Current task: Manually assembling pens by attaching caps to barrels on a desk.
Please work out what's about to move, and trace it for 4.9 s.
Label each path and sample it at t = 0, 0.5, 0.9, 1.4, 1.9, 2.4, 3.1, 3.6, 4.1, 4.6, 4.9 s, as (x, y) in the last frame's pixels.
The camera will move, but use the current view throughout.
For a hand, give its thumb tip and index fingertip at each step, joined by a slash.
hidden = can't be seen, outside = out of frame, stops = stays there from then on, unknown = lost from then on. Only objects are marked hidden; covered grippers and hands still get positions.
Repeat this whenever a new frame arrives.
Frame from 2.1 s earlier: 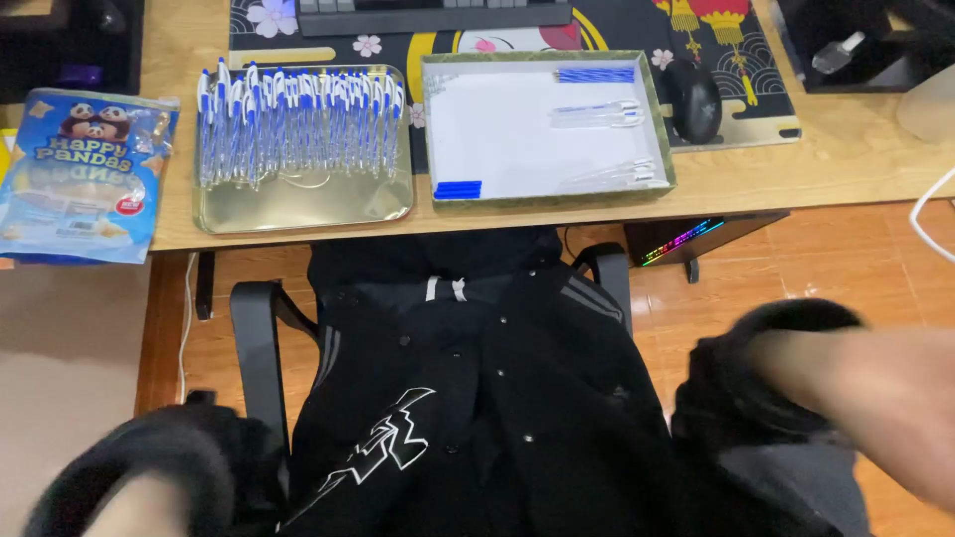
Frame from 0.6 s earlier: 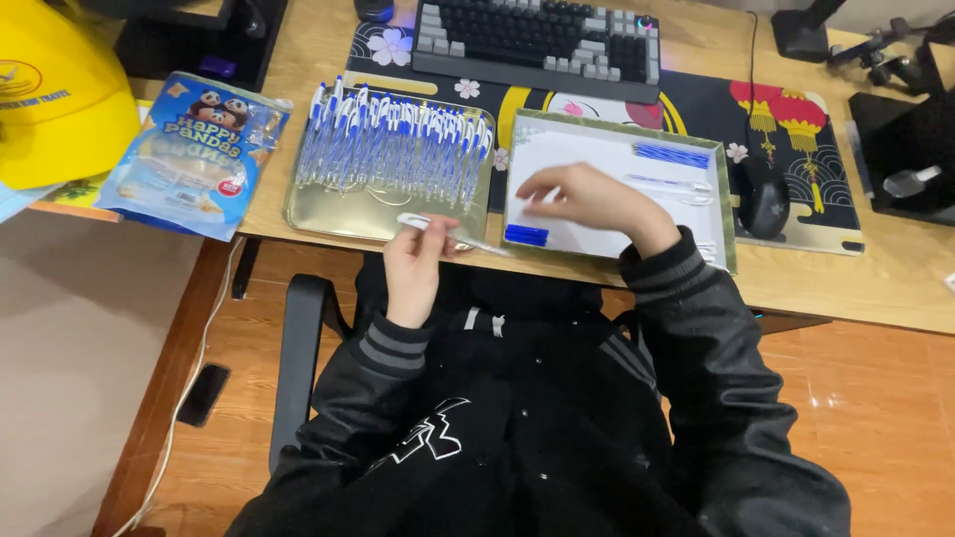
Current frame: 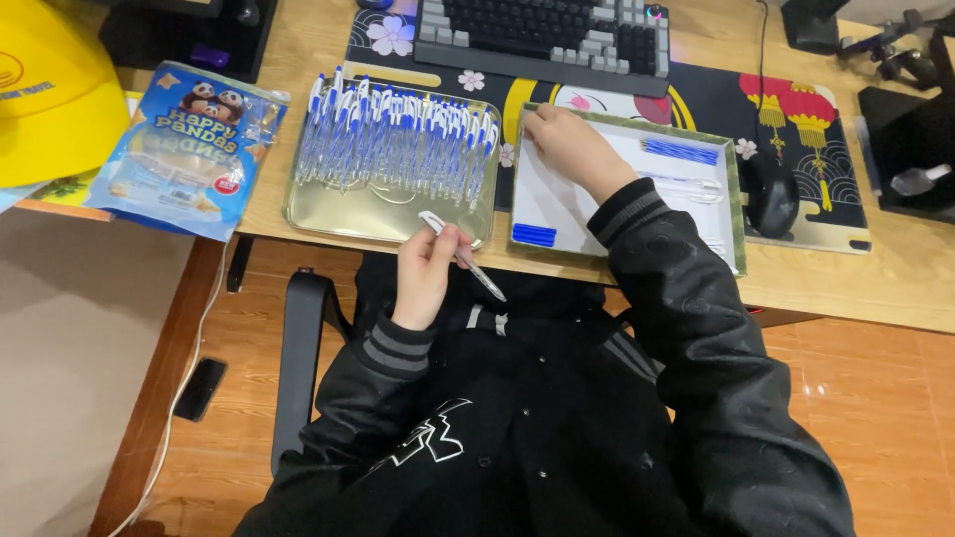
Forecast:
clear pen barrel with white clip: (463, 257) (476, 271) (475, 272) (495, 292) (505, 274) (508, 277) (520, 295) (520, 296) (526, 286) (511, 282) (506, 282)
left hand: (453, 225)/(469, 244) (475, 234)/(485, 259) (476, 235)/(485, 260) (514, 265)/(512, 287) (523, 270)/(525, 272) (527, 277)/(539, 260) (542, 298)/(549, 289) (545, 301)/(551, 287) (544, 290)/(551, 286) (532, 284)/(539, 279) (530, 280)/(538, 266)
right hand: (537, 142)/(534, 140) (534, 134)/(532, 127) (545, 135)/(537, 130) (546, 126)/(541, 125) (561, 128)/(557, 126) (566, 258)/(562, 248) (559, 298)/(554, 294) (555, 301)/(549, 287) (688, 151)/(698, 161) (689, 144)/(695, 147) (676, 186)/(666, 176)

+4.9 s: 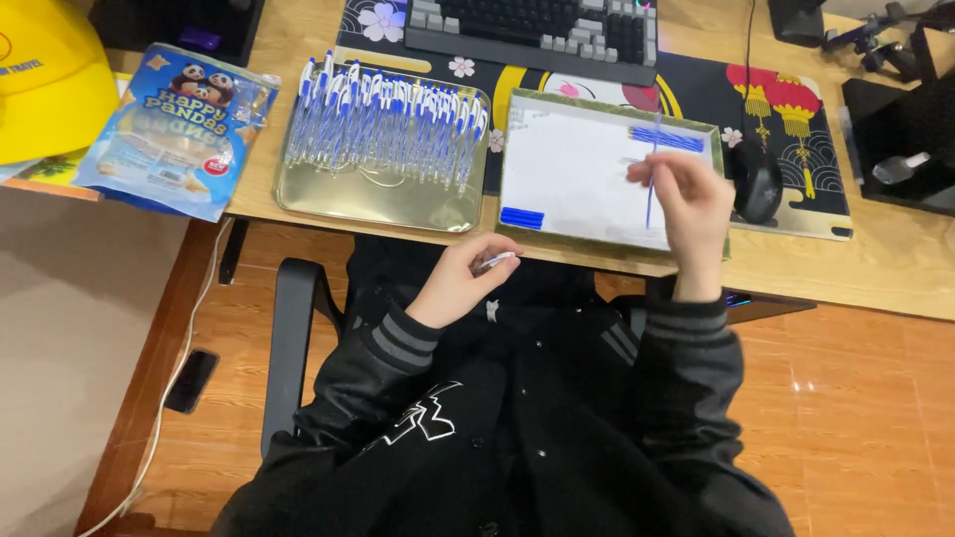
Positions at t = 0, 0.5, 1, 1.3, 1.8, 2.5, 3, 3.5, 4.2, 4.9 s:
clear pen barrel with white clip: (491, 263) (504, 278) (500, 269) (477, 256) (480, 257) (473, 248) (510, 283) stops
blue ink refill: (652, 176) (586, 250) (548, 250) hidden hidden hidden hidden hidden hidden hidden
blue pen cap: (524, 212) (524, 212) (524, 212) (524, 212) (519, 214) (539, 186) (556, 263) (546, 265) (540, 267) (534, 268)
left hand: (515, 260)/(522, 246) (530, 275)/(541, 260) (521, 268)/(528, 255) (503, 249)/(512, 239) (504, 249)/(513, 239) (497, 240)/(508, 229) (537, 279)/(542, 262) stops
right hand: (657, 167)/(648, 157) (581, 252)/(574, 245) (532, 259)/(532, 252) (535, 198)/(531, 192) (520, 215)/(519, 207) (539, 197)/(530, 174) (558, 262)/(566, 250) (546, 268)/(555, 240) (556, 263)/(549, 255) (554, 263)/(558, 252)

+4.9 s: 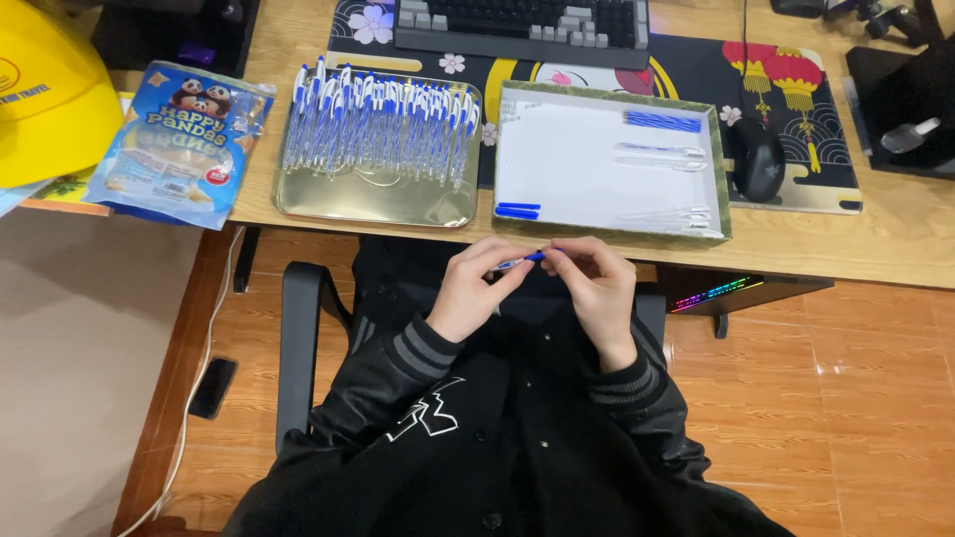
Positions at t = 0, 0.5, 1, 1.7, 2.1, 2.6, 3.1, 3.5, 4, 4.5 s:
clear pen barrel with white clip: (500, 268) (507, 264) (504, 264) (504, 249) (506, 262) (509, 265) (392, 158) (351, 102) hidden hidden
blue pen cap: (533, 258) (529, 259) (524, 260) (540, 250) (545, 264) (549, 270) (407, 132) hidden hidden hidden
left hand: (531, 263)/(535, 250) (533, 265)/(537, 248) (526, 263)/(531, 246) (517, 256)/(521, 239) (529, 270)/(527, 252) (536, 275)/(533, 261) (400, 175)/(400, 150) (365, 101)/(362, 100) (403, 153)/(407, 152) (469, 172)/(479, 164)
right hand: (549, 251)/(552, 240) (540, 255)/(543, 246) (530, 260)/(532, 253) (585, 248)/(608, 199) (586, 264)/(623, 195) (585, 273)/(620, 194) (635, 244)/(661, 187) (619, 191)/(617, 162) (649, 210)/(643, 203) (654, 158)/(657, 125)

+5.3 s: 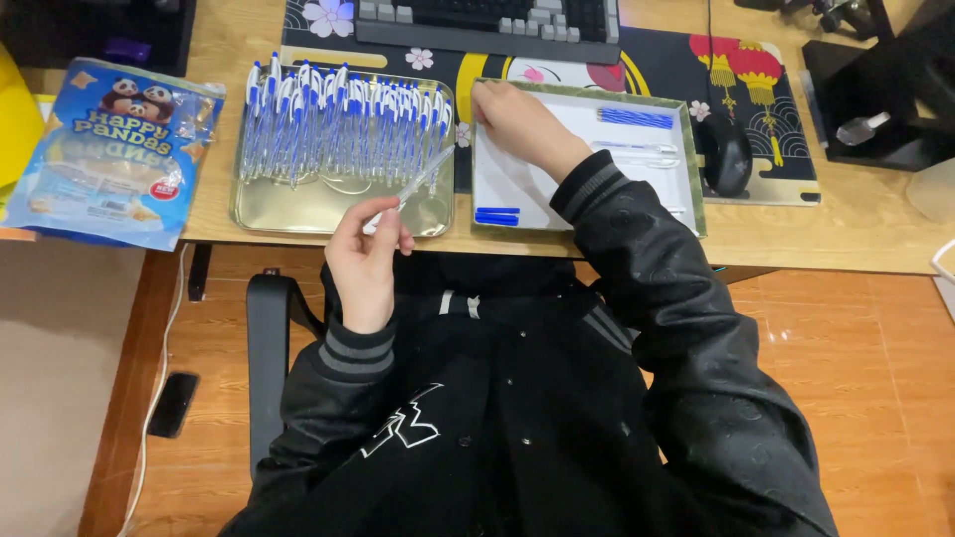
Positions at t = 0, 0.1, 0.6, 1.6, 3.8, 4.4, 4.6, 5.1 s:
clear pen barrel with white clip: (412, 188) (410, 189) (422, 236) (491, 288) (488, 279) (493, 279) (488, 278) (447, 253)
left hand: (393, 212)/(400, 205) (395, 215)/(399, 206) (395, 253)/(411, 243) (516, 285)/(525, 271) (509, 275)/(518, 273) (510, 274)/(521, 271) (508, 273)/(518, 269) (458, 241)/(474, 234)
right hand: (495, 115)/(488, 123) (495, 114)/(489, 120) (519, 128)/(502, 115) (515, 282)/(514, 272) outside (598, 204)/(590, 193) (597, 212)/(594, 196) (519, 289)/(522, 267)

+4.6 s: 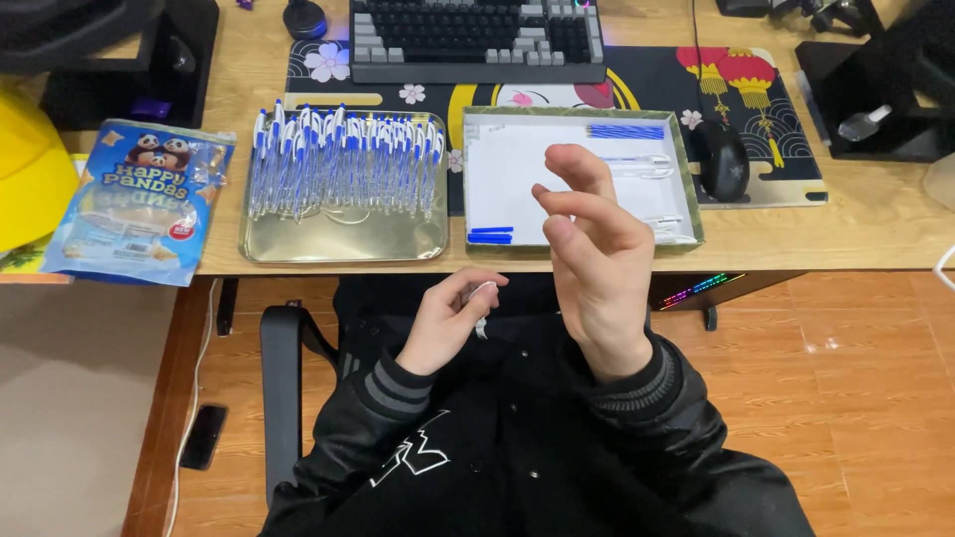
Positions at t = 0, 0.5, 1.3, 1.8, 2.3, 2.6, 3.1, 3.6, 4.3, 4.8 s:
clear pen barrel with white clip: (475, 294) (433, 272) (437, 271) (447, 277) (435, 280) (455, 295) (473, 301) (454, 285) (413, 280) (436, 275)
blue ink refill: hidden hidden hidden hidden (542, 213) (536, 289) (555, 269) (483, 267) hidden hidden
blue pen cap: (491, 230) (491, 230) (491, 230) (491, 230) (491, 230) (491, 230) (491, 230) (491, 230) (494, 234) (497, 200)
left hand: (494, 289)/(504, 284) (443, 260)/(458, 253) (433, 251)/(440, 228) (454, 263)/(464, 241) (454, 267)/(468, 250) (482, 285)/(491, 272) (499, 298)/(506, 280) (478, 279)/(482, 263) (416, 251)/(427, 232) (448, 264)/(457, 249)
right hand: (547, 222)/(542, 207) (516, 305)/(521, 284) (626, 132)/(639, 152) (625, 148)/(631, 144) (550, 235)/(540, 228) (529, 299)/(523, 283) (553, 269)/(544, 260) (499, 259)/(486, 248) (480, 234)/(479, 227) (497, 215)/(500, 204)

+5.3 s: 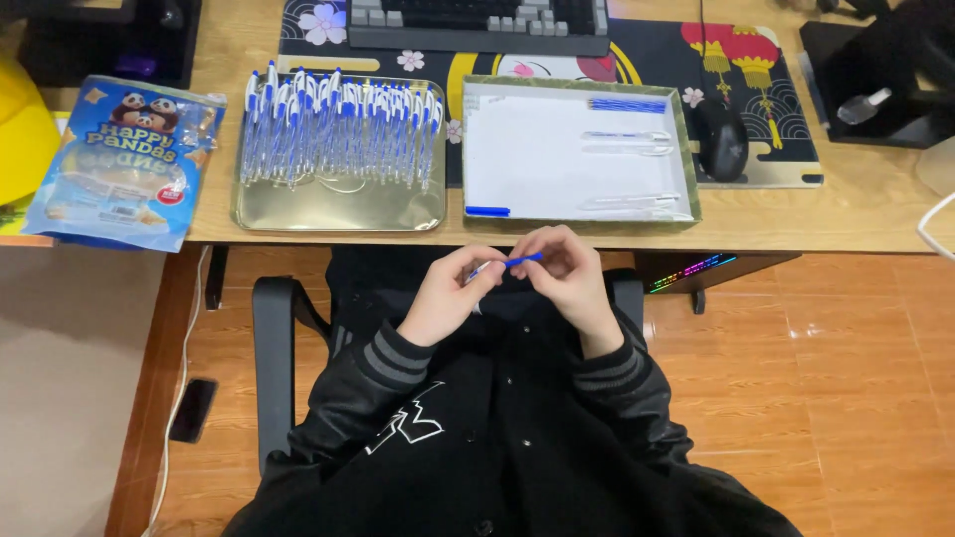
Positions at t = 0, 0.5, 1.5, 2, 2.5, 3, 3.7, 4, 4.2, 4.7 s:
blue pen cap: (524, 260) (523, 256) (521, 258) (513, 261) (499, 259) (505, 252) (515, 253) (526, 272) (516, 262) (524, 272)
left hand: (498, 266)/(507, 257) (506, 269)/(515, 255) (507, 272)/(515, 250) (506, 280)/(512, 249) (498, 274)/(502, 246) (494, 265)/(499, 242) (492, 264)/(486, 247) (515, 278)/(506, 258) (500, 268)/(484, 256) (519, 277)/(504, 266)
right hand: (521, 264)/(530, 251) (529, 257)/(532, 244) (522, 262)/(519, 254) (511, 265)/(510, 253) (514, 252)/(499, 253) (514, 248)/(507, 250) (609, 268)/(633, 185) (545, 287)/(564, 196) (584, 277)/(601, 188) (535, 287)/(548, 198)

